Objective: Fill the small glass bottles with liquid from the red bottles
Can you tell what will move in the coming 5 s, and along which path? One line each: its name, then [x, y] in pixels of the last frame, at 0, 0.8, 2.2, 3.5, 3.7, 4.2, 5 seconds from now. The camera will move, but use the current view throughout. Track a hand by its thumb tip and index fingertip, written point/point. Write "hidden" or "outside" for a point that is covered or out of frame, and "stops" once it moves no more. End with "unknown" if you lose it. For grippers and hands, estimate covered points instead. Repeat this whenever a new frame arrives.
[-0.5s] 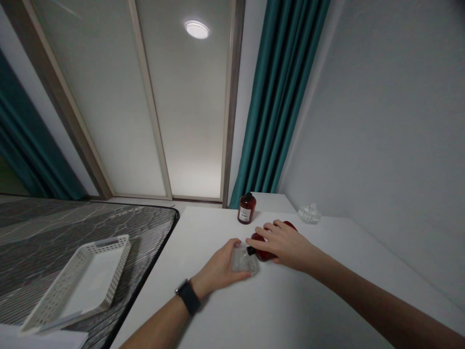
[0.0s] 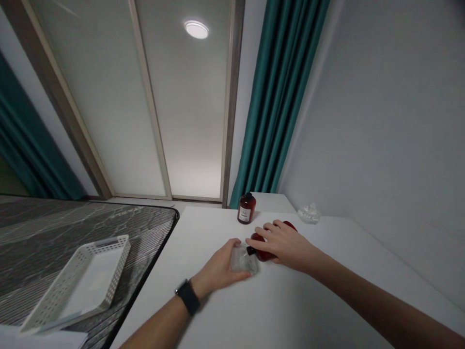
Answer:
right hand: [267, 255]/[248, 242] [267, 253]/[248, 242] [267, 250]/[248, 242] [261, 257]/[247, 237] [258, 250]/[251, 224] [259, 247]/[268, 223] [267, 241]/[277, 221]

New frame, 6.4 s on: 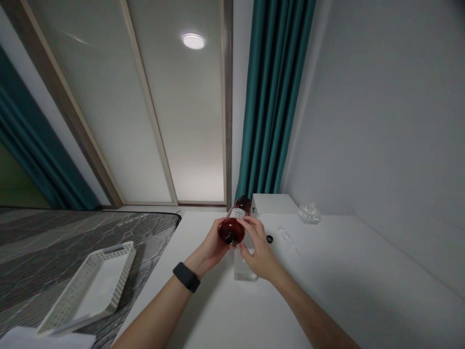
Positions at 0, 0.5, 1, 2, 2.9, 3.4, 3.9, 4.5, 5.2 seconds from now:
red bottle with white label: [233, 228] [240, 219] [245, 220] stops
left hand: [227, 219]/[236, 222] [232, 215]/[243, 219] [243, 222]/[244, 214] [246, 234]/[244, 212] [246, 235]/[245, 212] stops
right hand: [244, 243]/[238, 219] [248, 221]/[247, 214] [251, 223]/[251, 209] [253, 232]/[255, 213] [253, 233]/[256, 213] stops

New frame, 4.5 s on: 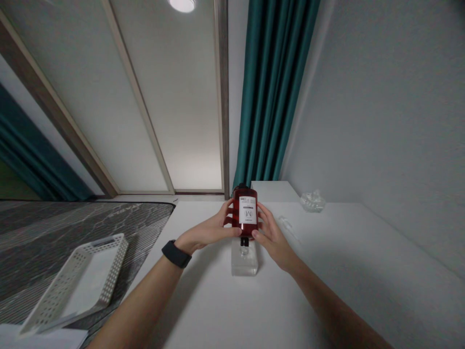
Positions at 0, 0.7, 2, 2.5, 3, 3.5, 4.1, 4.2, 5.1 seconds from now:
left hand: [244, 231]/[242, 199] [244, 233]/[243, 199] [245, 233]/[243, 198] [244, 221]/[238, 199] [227, 202]/[241, 218] unknown
right hand: [252, 229]/[256, 203] [252, 230]/[257, 203] [253, 230]/[257, 203] [256, 221]/[254, 206] [252, 226]/[249, 216] [254, 222]/[251, 220] [256, 222]/[252, 217] [258, 221]/[253, 217] [255, 240]/[248, 234]

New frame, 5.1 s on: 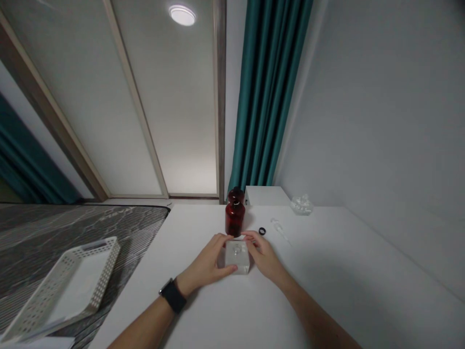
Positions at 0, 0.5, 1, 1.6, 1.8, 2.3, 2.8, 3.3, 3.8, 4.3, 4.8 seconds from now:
white pump dispenser top: [278, 228] [278, 228] [278, 226] [278, 226] [273, 221] [257, 229] [258, 225] [244, 236] [240, 238] [238, 241] [238, 242]
right hand: [247, 240]/[241, 235] [274, 229]/[271, 219] [277, 231]/[275, 223] [277, 230]/[274, 224] [273, 224]/[273, 221] [259, 228]/[260, 229] [259, 229]/[264, 229] [245, 242]/[249, 234] [242, 247]/[242, 234] [241, 253]/[241, 229] [240, 254]/[243, 225]

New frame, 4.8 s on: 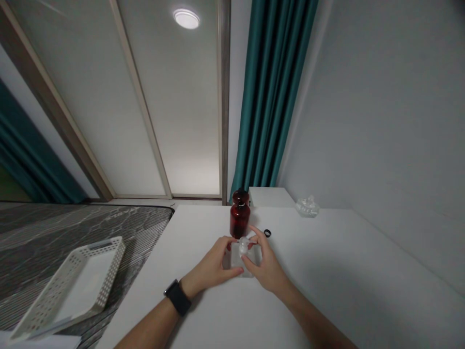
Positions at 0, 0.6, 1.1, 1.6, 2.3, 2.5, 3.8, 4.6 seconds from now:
right hand: [246, 257]/[249, 227] [246, 258]/[249, 226] [246, 258]/[248, 226] [249, 260]/[246, 229] [246, 254]/[245, 231] [245, 254]/[243, 232] [245, 256]/[243, 234] [243, 256]/[241, 238]

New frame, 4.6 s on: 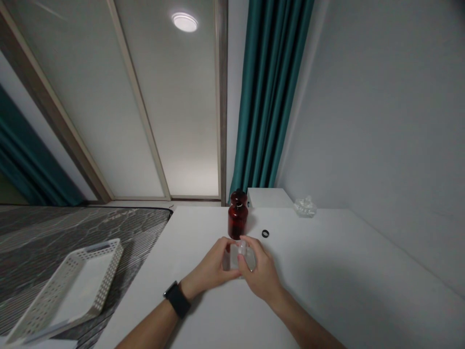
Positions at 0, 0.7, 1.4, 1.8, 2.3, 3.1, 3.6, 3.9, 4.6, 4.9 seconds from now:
small black bottle cap: [265, 234] [265, 234] [265, 234] [265, 234] [265, 234] [265, 234] [267, 235] [264, 237] [252, 202] [241, 199]
left hand: [242, 270]/[239, 248] [239, 272]/[239, 246] [240, 270]/[238, 246] [239, 270]/[238, 246] [229, 254]/[235, 247] [227, 247]/[235, 249] [228, 240]/[231, 236] [228, 221]/[228, 215] [237, 207]/[237, 204] [237, 211]/[235, 208]
right hand: [241, 256]/[239, 239] [245, 257]/[243, 228] [241, 261]/[239, 235] [241, 256]/[238, 237] [243, 277]/[242, 232] [267, 239]/[265, 224] [266, 238]/[262, 232] [262, 241]/[257, 238] [251, 205]/[254, 204] [242, 203]/[244, 200]

